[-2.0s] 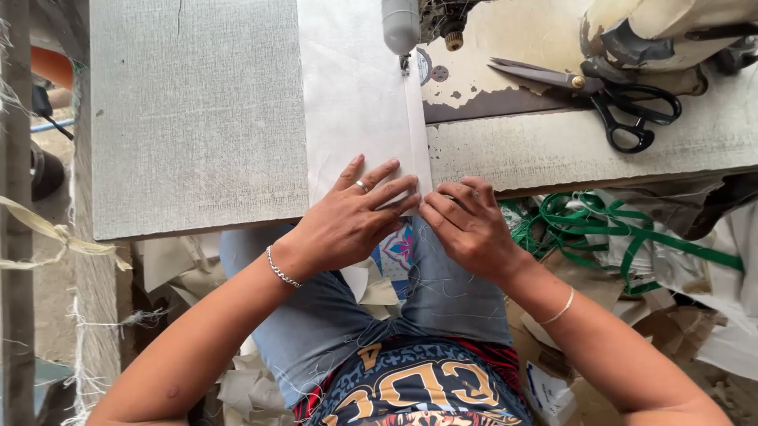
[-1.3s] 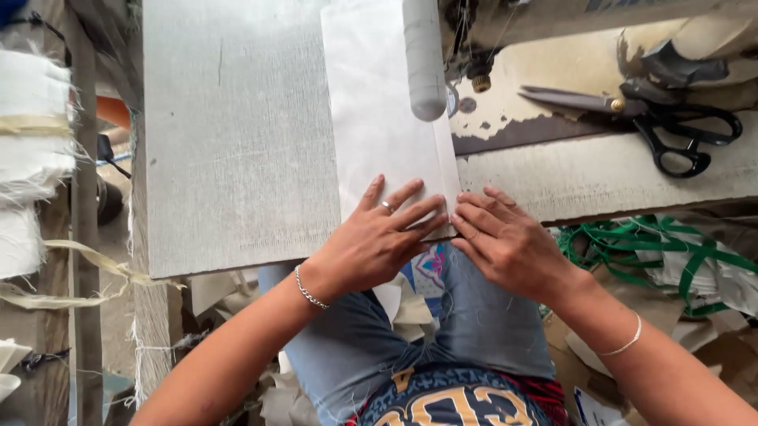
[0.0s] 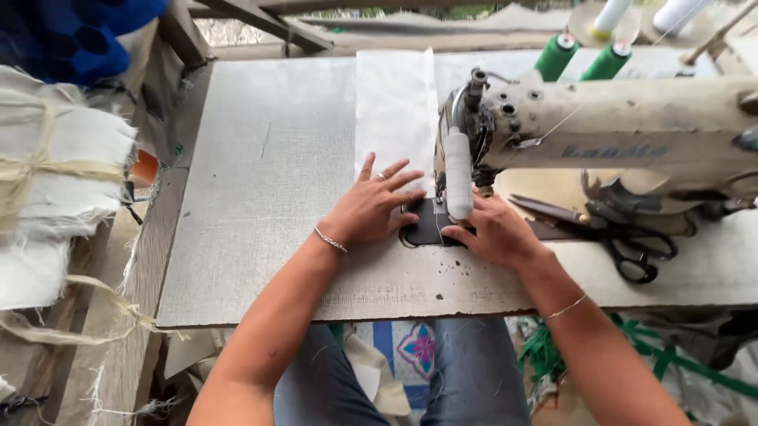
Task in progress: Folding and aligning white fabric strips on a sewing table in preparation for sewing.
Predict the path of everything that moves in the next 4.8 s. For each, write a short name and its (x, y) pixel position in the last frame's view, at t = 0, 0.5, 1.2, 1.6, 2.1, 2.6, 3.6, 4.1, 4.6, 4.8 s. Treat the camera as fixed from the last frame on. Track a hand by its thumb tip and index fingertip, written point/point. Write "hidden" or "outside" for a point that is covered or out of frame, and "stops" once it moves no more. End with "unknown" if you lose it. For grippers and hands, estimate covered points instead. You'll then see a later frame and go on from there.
white fabric strip: (397, 124) (417, 156) stops
white fabric strip: hidden hidden hidden (245, 308) (259, 303) (223, 346) (288, 272) (250, 136) (320, 250) (304, 251)
left hand: (417, 221)/(426, 194) (432, 395)/(427, 403) (245, 317)/(245, 314) (277, 302)/(255, 303) (242, 306)/(248, 301) (220, 368)/(211, 351) (165, 240)/(164, 245) (102, 145)/(97, 126) (200, 315)/(227, 304) (324, 312)/(333, 279)
right hand: (443, 231)/(454, 214) (448, 234)/(459, 195) (447, 256)/(454, 230) (439, 257)/(449, 231) (438, 257)/(448, 232) (432, 272)/(442, 242) (347, 206)/(351, 177) (347, 84)/(332, 77) (409, 281)/(392, 270) (401, 276)/(381, 252)

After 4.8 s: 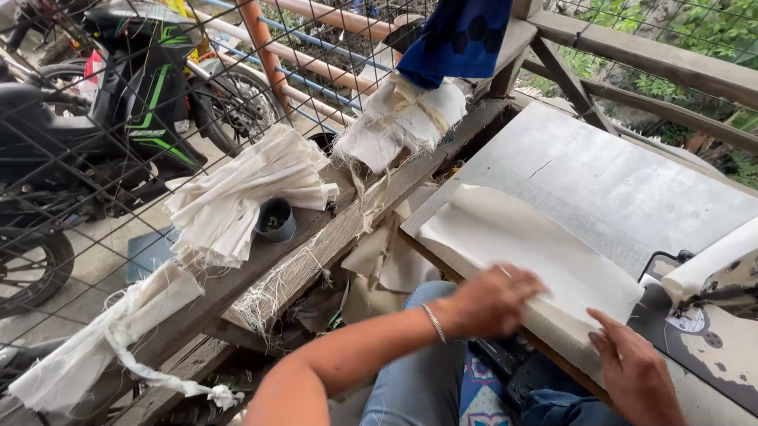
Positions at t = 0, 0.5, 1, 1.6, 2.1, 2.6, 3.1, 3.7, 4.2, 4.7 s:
white fabric strip: (533, 258) (547, 271) (548, 271) (560, 268) (549, 268) (574, 345) (578, 351) (610, 359) (617, 347) (638, 343)
left hand: (521, 308)/(549, 291) (578, 350)/(576, 336) (570, 350)/(572, 348) (576, 327)/(581, 329) (565, 316)/(566, 319) (612, 377)/(628, 375) (617, 381)/(641, 366) (664, 368)/(674, 336) (672, 359)/(680, 331) outside
right hand: (595, 339)/(590, 308) (606, 372)/(607, 347) (618, 377)/(622, 372) (639, 365)/(640, 376) (632, 356)/(641, 374) (696, 365)/(699, 366) (650, 379)/(658, 361) (674, 349)/(684, 328) (680, 344)/(696, 329) outside

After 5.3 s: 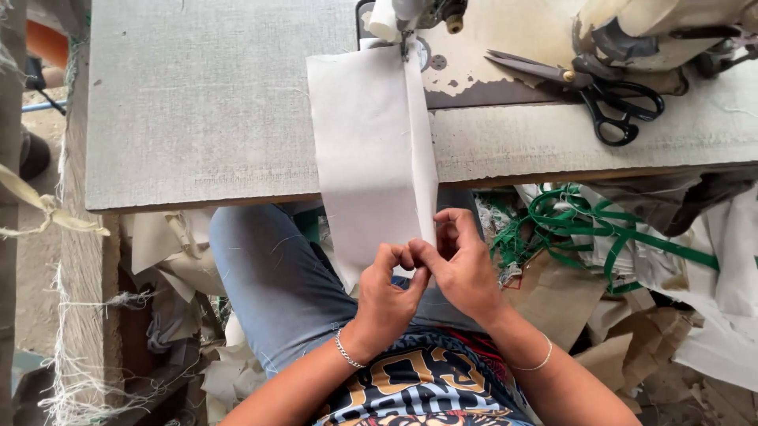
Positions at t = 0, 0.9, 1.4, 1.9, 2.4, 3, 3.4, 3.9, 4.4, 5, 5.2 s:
white fabric strip: (373, 166) (369, 170) (369, 180) (366, 180) (365, 185) (376, 170) (380, 170) (373, 140) (365, 51) (363, 60) (363, 60)
left hand: (424, 264)/(405, 270) (420, 299)/(426, 294) (427, 277)/(427, 271) (424, 278)/(428, 277) (436, 296)/(440, 310) (425, 214)/(442, 159) (412, 190)/(425, 155) (398, 165)/(419, 138) (400, 125)/(414, 106) (394, 154)/(415, 135) (394, 157)/(413, 139)
right hand: (417, 243)/(438, 222) (426, 273)/(427, 275) (423, 298)/(421, 297) (422, 272)/(410, 270) (424, 281)/(406, 268) (443, 280)/(417, 270) (448, 280)/(420, 264) (432, 235)/(417, 225) (417, 135)/(405, 133) (421, 158)/(416, 140) (431, 153)/(414, 142)

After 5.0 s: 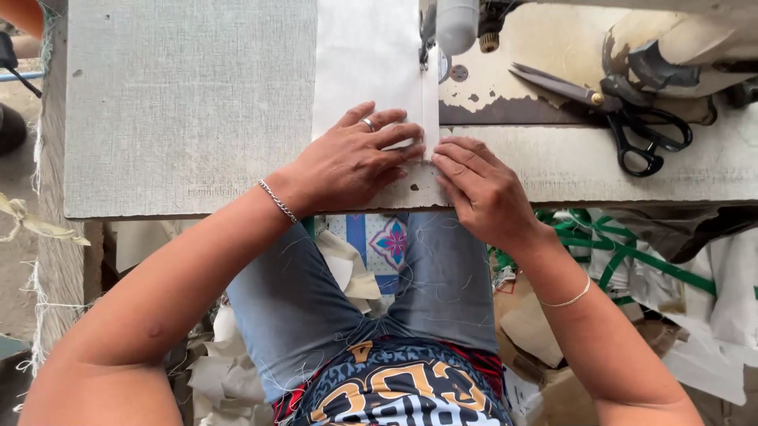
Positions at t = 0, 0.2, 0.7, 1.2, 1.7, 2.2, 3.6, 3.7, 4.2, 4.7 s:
white fabric strip: (374, 65) (374, 65) (371, 34) outside outside outside stops
white fabric strip: hidden hidden hidden hidden hidden hidden (84, 404) outside (189, 286) outside
left hand: (404, 172)/(427, 152) (404, 176)/(424, 156) (399, 153)/(421, 133) (402, 92)/(421, 68) (388, 81)/(394, 60) (111, 242)/(114, 238) (222, 380)/(207, 355) outside outside outside
right hand: (433, 178)/(429, 159) (443, 172)/(426, 160) (444, 145)/(424, 136) (459, 92)/(459, 95) (446, 76)/(429, 59) (441, 78)/(425, 60) (312, 298)/(272, 236) outside/(201, 371) (315, 204)/(305, 212) outside

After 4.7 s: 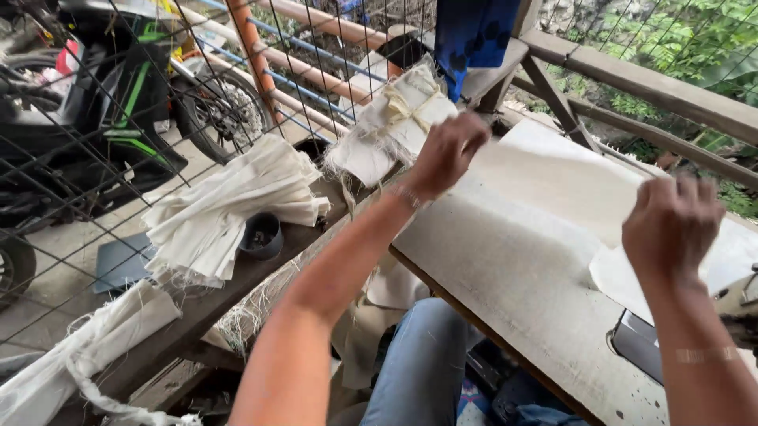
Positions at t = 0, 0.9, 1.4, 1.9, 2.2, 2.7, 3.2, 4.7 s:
white fabric strip: (557, 189) (522, 268) (523, 270) (523, 267) (519, 265) (544, 344) (584, 369) (611, 370)
left hand: (482, 136)/(484, 141) (549, 338)/(556, 331) (549, 339)/(549, 335) (546, 318)/(551, 318) (538, 309)/(538, 309) (584, 377)/(613, 378) (632, 394)/(662, 378) (645, 403)/(664, 392)
right hand: (663, 193)/(653, 202) (593, 340)/(583, 322) (596, 363)/(595, 357) (610, 352)/(607, 362) (602, 345)/(610, 363) (641, 362)/(676, 385) (662, 377)/(668, 360) outside

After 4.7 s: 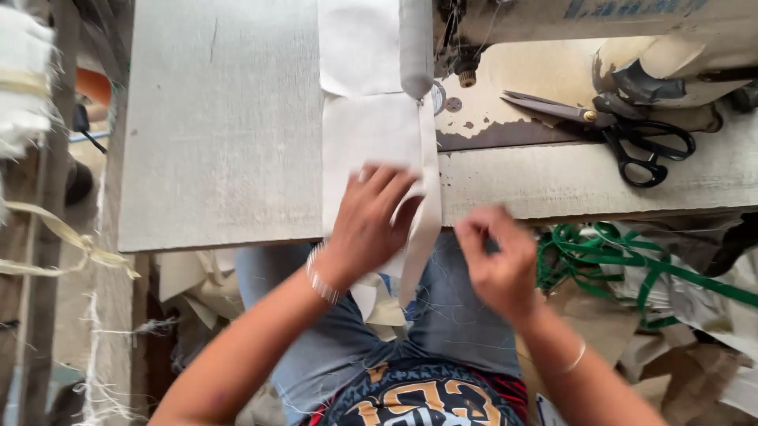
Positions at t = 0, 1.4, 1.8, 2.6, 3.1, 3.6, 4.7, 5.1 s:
white fabric strip: (379, 195) (383, 214) (385, 225) (377, 233) (375, 241) (375, 237) (380, 217) (381, 217)
left hand: (421, 197)/(424, 179) (441, 360)/(447, 359) (432, 318)/(437, 304) (432, 334)/(437, 336) (413, 343)/(417, 349) (421, 337)/(430, 341) (420, 201)/(428, 166) (408, 243)/(431, 217)
right hand: (458, 221)/(458, 226) (448, 302)/(454, 301) (437, 330)/(439, 333) (427, 337)/(419, 331) (422, 337)/(411, 330) (427, 330)/(414, 324) (433, 341)/(422, 330) (448, 341)/(426, 325)

